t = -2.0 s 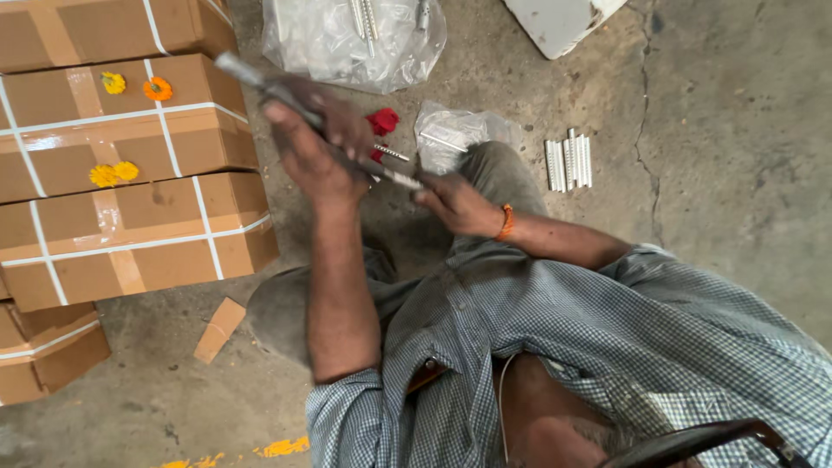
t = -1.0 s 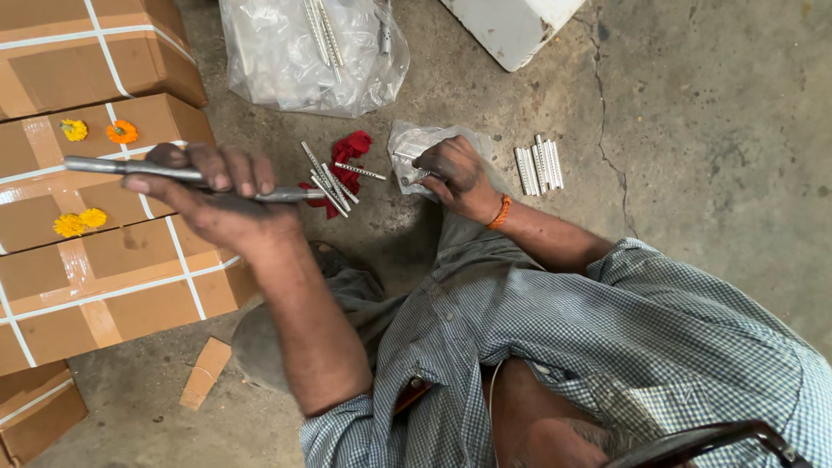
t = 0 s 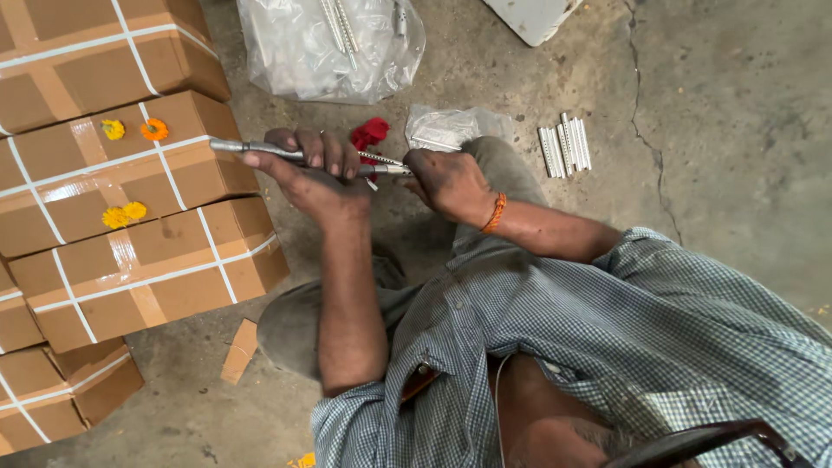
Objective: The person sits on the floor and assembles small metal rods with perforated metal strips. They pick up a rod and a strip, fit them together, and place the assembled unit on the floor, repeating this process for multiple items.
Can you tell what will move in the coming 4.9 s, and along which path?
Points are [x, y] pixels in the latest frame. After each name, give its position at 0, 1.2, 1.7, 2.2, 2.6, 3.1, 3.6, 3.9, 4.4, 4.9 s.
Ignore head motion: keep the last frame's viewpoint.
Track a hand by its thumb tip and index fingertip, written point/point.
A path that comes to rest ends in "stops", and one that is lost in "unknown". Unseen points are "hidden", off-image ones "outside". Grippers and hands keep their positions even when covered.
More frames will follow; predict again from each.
steel gauge rod: [302, 157] hidden [224, 305] [224, 239] [256, 165] [227, 196] [233, 193] [244, 189] [239, 188] [366, 147]
perforated metal tube: [406, 170] [353, 214] [389, 166] [423, 121] [379, 177] [366, 195] [365, 184] [364, 190] [362, 191] [451, 30]
left hand: [242, 156]/[293, 145] [133, 320]/[192, 299] [139, 358]/[186, 330] [179, 248]/[207, 221] [187, 171]/[238, 147] [161, 216]/[212, 191] [166, 209]/[219, 186] [182, 197]/[238, 179] [165, 201]/[225, 182] [371, 150]/[368, 146]
right hand: [405, 184]/[410, 168] [354, 224]/[356, 208] unknown

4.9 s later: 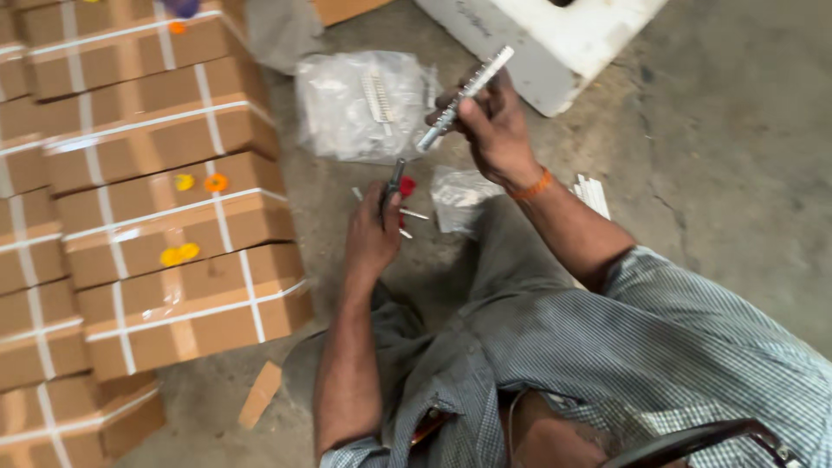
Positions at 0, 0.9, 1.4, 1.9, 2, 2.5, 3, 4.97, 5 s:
steel gauge rod: [390, 192] [405, 200] [434, 197] [463, 238] [455, 225] [437, 199] [422, 193] [283, 282] [285, 288]
perforated metal tube: [464, 97] [465, 132] [474, 135] [515, 114] [528, 77] [467, 174] [453, 179] [428, 234] [425, 235]
left hand: [394, 194]/[391, 192] [413, 201]/[402, 186] [442, 200]/[427, 200] [473, 235]/[477, 244] [463, 223]/[461, 223] [465, 193]/[455, 179] [454, 188]/[441, 176] [219, 306]/[252, 310] [219, 306]/[252, 310]
right hand: [462, 109]/[467, 87] [462, 139]/[462, 126] [505, 73]/[481, 88] [553, 42]/[522, 76] outside/[574, 30] [463, 139]/[451, 157] [457, 152]/[438, 172] [420, 247]/[427, 236] [417, 249]/[424, 240]

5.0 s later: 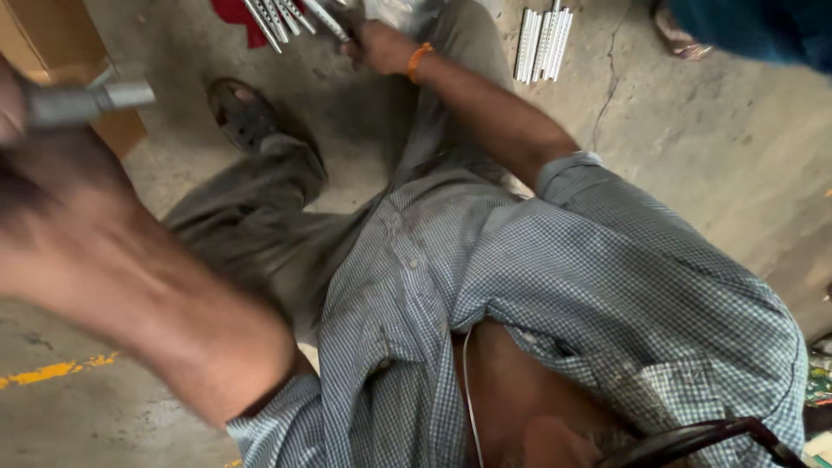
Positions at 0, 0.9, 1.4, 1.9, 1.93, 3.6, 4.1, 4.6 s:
steel gauge rod: [52, 107] outside [32, 123] [117, 176] [120, 172] [477, 12] outside outside
perforated metal tube: hidden hidden hidden hidden hidden hidden [584, 65] [561, 56]
left hand: outside outside outside outside/[44, 27] outside/[61, 22] [484, 29]/[479, 4] outside outside

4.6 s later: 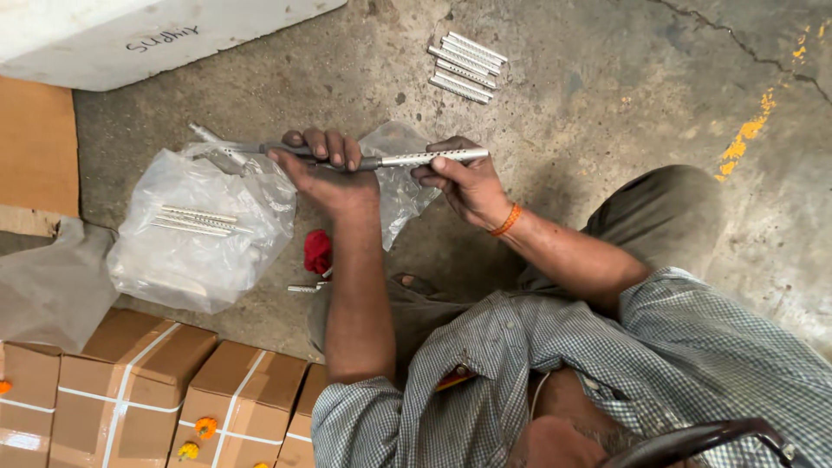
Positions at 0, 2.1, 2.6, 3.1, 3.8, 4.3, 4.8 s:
steel gauge rod: [309, 155] hidden [317, 122] [282, 116] [288, 103] [280, 108] [243, 136]
perforated metal tube: hidden hidden hidden [444, 108] [411, 96] [403, 113] [419, 173]
right hand: [440, 157]/[435, 150] [322, 243]/[299, 197] unknown

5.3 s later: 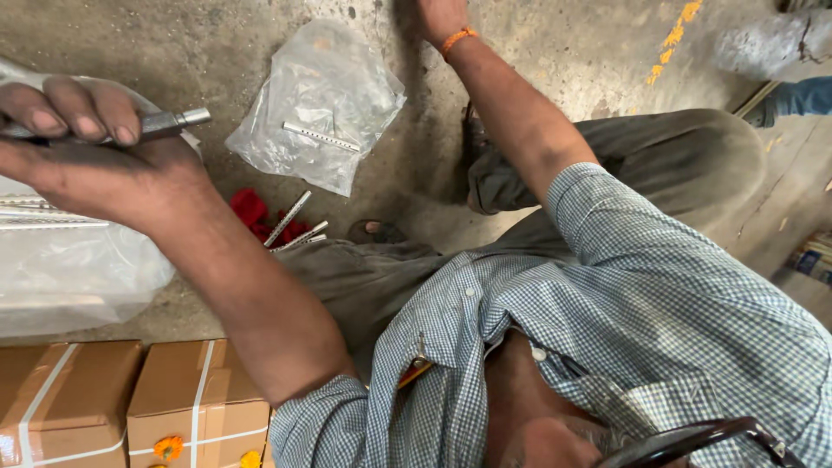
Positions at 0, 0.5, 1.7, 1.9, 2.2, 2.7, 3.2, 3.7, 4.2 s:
steel gauge rod: [85, 129] [68, 111] [186, 455] [103, 373] [34, 193] [39, 198] [59, 195] [64, 208] [52, 210]
perforated metal tube: hidden [383, 3] outside outside [230, 139] [225, 129] [229, 138] [315, 111] [315, 111]
left hand: outside/[32, 125] outside/[23, 82] outside/[177, 464] [43, 427]/[66, 383] outside outside/[3, 185] outside/[19, 181] outside/[6, 201] outside/[19, 195]

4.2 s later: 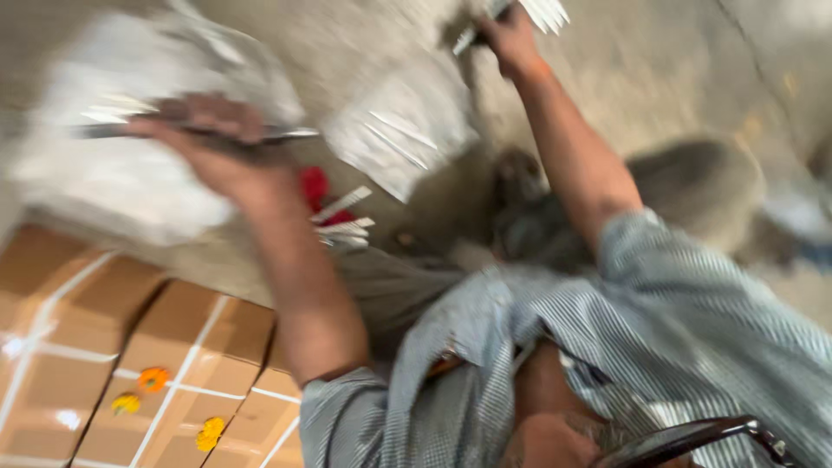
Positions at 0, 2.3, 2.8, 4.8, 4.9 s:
steel gauge rod: [195, 133] [183, 146] [201, 110] [305, 80] [204, 84]
perforated metal tube: [476, 29] [411, 115] stops
perforated metal tube: hidden hidden [341, 108] [418, 103] [418, 103]
perforated metal tube: hidden hidden outside [421, 30] [397, 14]
left hand: [121, 127]/[179, 113] [107, 136]/[160, 125] [132, 105]/[179, 93] [232, 31]/[251, 26] [117, 71]/[164, 72]

